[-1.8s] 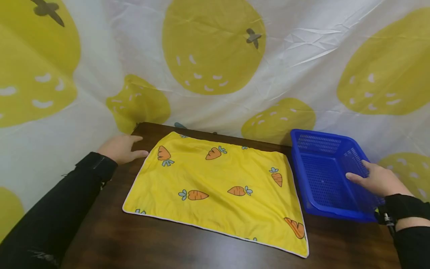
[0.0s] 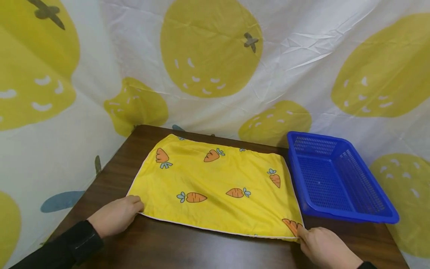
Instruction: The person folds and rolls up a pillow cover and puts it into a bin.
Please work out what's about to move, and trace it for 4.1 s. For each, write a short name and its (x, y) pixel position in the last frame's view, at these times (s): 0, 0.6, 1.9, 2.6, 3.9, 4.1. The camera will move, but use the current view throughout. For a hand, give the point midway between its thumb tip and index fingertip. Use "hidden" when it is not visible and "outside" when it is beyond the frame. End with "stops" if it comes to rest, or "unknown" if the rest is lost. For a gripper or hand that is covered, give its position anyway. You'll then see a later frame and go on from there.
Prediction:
yellow carrot-print pillow cover: (216, 188) (216, 189) (213, 187) (211, 190) (205, 193) (205, 188)
left hand: (143, 209) (132, 203) (125, 197) (122, 198) (106, 183) (114, 163)
right hand: (290, 233) (291, 234) (293, 239) (293, 241) (300, 219) (298, 192)

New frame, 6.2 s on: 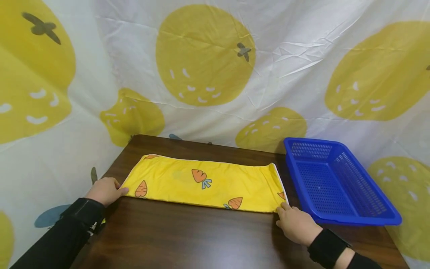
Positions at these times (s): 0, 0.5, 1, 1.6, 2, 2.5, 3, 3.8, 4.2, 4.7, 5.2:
yellow carrot-print pillow cover: (206, 183) (205, 184) (204, 183) (204, 184) (204, 182) (204, 180) (200, 181) (194, 184) stops
left hand: (126, 187) (122, 187) (127, 180) (162, 196) (162, 193) (159, 182) (151, 173) (156, 177) (154, 176) (159, 171) (230, 226)
right hand: (270, 213) (271, 213) (271, 215) (270, 215) (268, 215) (264, 218) (256, 230) (235, 236) (247, 207) stops

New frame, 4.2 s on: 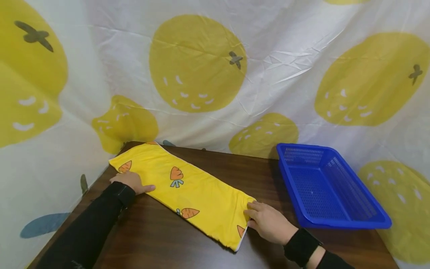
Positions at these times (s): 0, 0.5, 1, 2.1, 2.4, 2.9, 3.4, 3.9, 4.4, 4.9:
left hand: (147, 183) (152, 177) (223, 232) (227, 234) (226, 238) (226, 242) (225, 242) (223, 241) (222, 239) (222, 236)
right hand: (240, 213) (240, 214) (239, 214) (238, 205) (239, 199) (245, 205) (243, 205) (243, 204) (242, 202) (240, 200)

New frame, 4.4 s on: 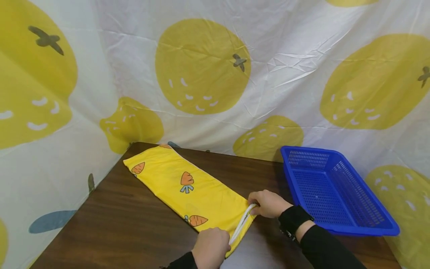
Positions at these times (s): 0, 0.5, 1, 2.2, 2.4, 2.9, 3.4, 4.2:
right hand: (245, 205) (243, 203) (244, 207) (244, 209) (242, 209) (240, 210) (241, 210) (246, 214)

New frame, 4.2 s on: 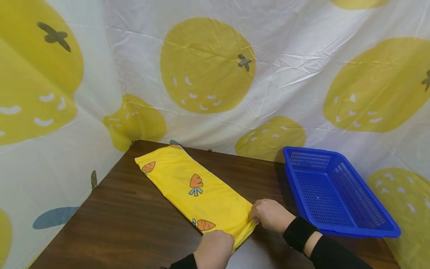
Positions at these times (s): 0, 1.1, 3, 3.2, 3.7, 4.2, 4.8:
left hand: (221, 242) (221, 241) (218, 240) (218, 241) (218, 240) (222, 238) (228, 248)

